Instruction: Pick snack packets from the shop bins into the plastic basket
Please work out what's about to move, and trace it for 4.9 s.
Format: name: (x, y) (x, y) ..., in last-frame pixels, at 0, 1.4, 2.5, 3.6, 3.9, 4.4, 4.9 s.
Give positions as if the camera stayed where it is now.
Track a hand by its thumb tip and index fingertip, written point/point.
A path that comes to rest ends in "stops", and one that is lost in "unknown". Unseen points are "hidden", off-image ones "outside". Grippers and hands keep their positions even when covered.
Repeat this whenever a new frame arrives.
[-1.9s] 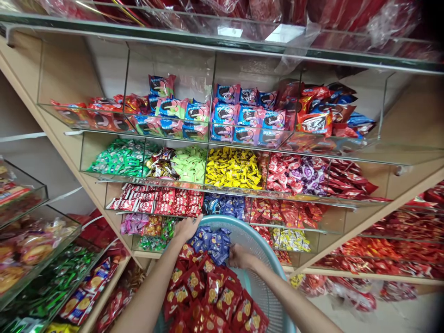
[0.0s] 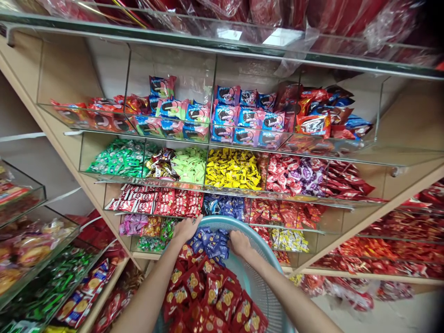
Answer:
small blue snack packet: hidden hidden hidden hidden (236, 212) (215, 221) (206, 235)
right hand: (230, 241)/(229, 238) (235, 211)/(236, 214) (234, 213)/(234, 216) (235, 211)/(236, 208) (239, 211)/(238, 205) (224, 222)/(223, 221) (213, 238)/(210, 240)

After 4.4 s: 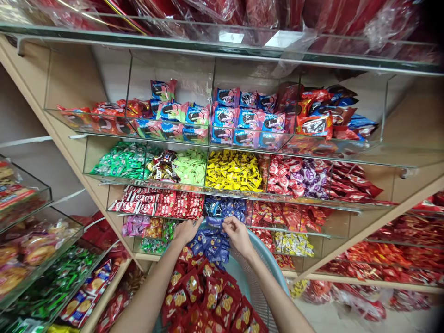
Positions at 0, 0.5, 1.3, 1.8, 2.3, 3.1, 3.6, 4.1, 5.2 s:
small blue snack packet: (215, 223) (206, 237) hidden hidden hidden hidden hidden hidden hidden
small blue snack packet: hidden hidden hidden hidden (239, 213) (225, 221) (207, 236) hidden hidden
right hand: (224, 224)/(223, 223) (214, 241)/(210, 242) (237, 215)/(235, 212) unknown

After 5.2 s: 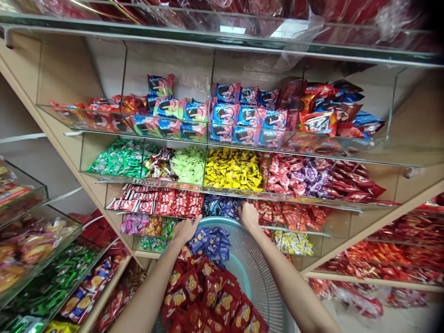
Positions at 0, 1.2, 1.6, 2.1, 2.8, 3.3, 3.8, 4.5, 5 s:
small blue snack packet: (237, 210) (210, 228) hidden hidden hidden hidden hidden hidden hidden
small blue snack packet: hidden hidden hidden hidden (236, 209) (231, 214) (227, 216) (221, 228) (219, 230)
right hand: (241, 207)/(242, 209) (215, 229)/(213, 225) (232, 210)/(232, 214) (235, 205)/(238, 206) (239, 209)/(238, 212) (238, 218)/(236, 221) (231, 225)/(230, 229) (231, 230)/(229, 233) (227, 228)/(225, 229)

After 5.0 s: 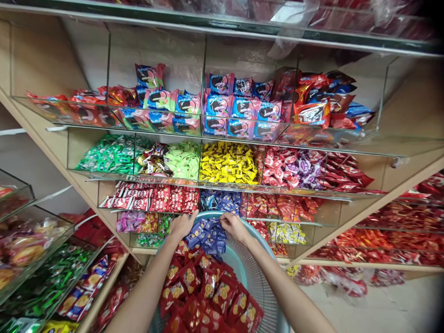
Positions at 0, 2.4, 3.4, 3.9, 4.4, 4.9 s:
small blue snack packet: hidden (228, 207) (205, 227) hidden hidden hidden
right hand: (223, 221)/(221, 223) (225, 210)/(229, 207) (203, 246)/(204, 230) (202, 251)/(203, 234) (220, 207)/(219, 204) (218, 195)/(217, 194)

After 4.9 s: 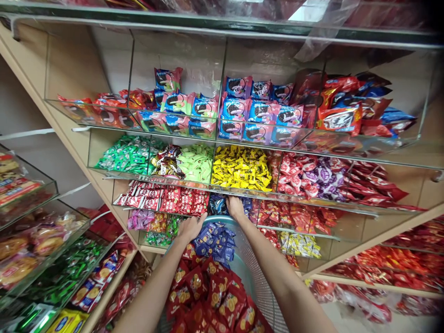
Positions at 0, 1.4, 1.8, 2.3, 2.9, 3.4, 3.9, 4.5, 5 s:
small blue snack packet: hidden (225, 214) (222, 228) (220, 231) (220, 232) (220, 233) (236, 226) (214, 230) hidden
right hand: (228, 198)/(227, 197) (233, 223)/(231, 217) (232, 237)/(230, 231) (229, 239)/(228, 234) (229, 240)/(227, 236) (229, 240)/(227, 237) (244, 227)/(242, 225) (217, 227)/(215, 227) (219, 225)/(215, 224)

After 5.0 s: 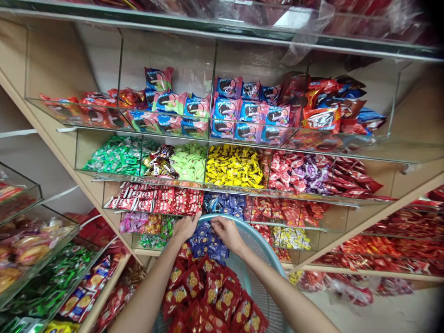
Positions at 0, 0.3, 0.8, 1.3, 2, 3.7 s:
small blue snack packet: hidden hidden (231, 205) (229, 210) (218, 239) hidden
right hand: (214, 223)/(210, 223) (231, 204)/(233, 205) (234, 206)/(235, 205) (235, 213)/(233, 217) (224, 240)/(224, 243) (236, 193)/(236, 198)

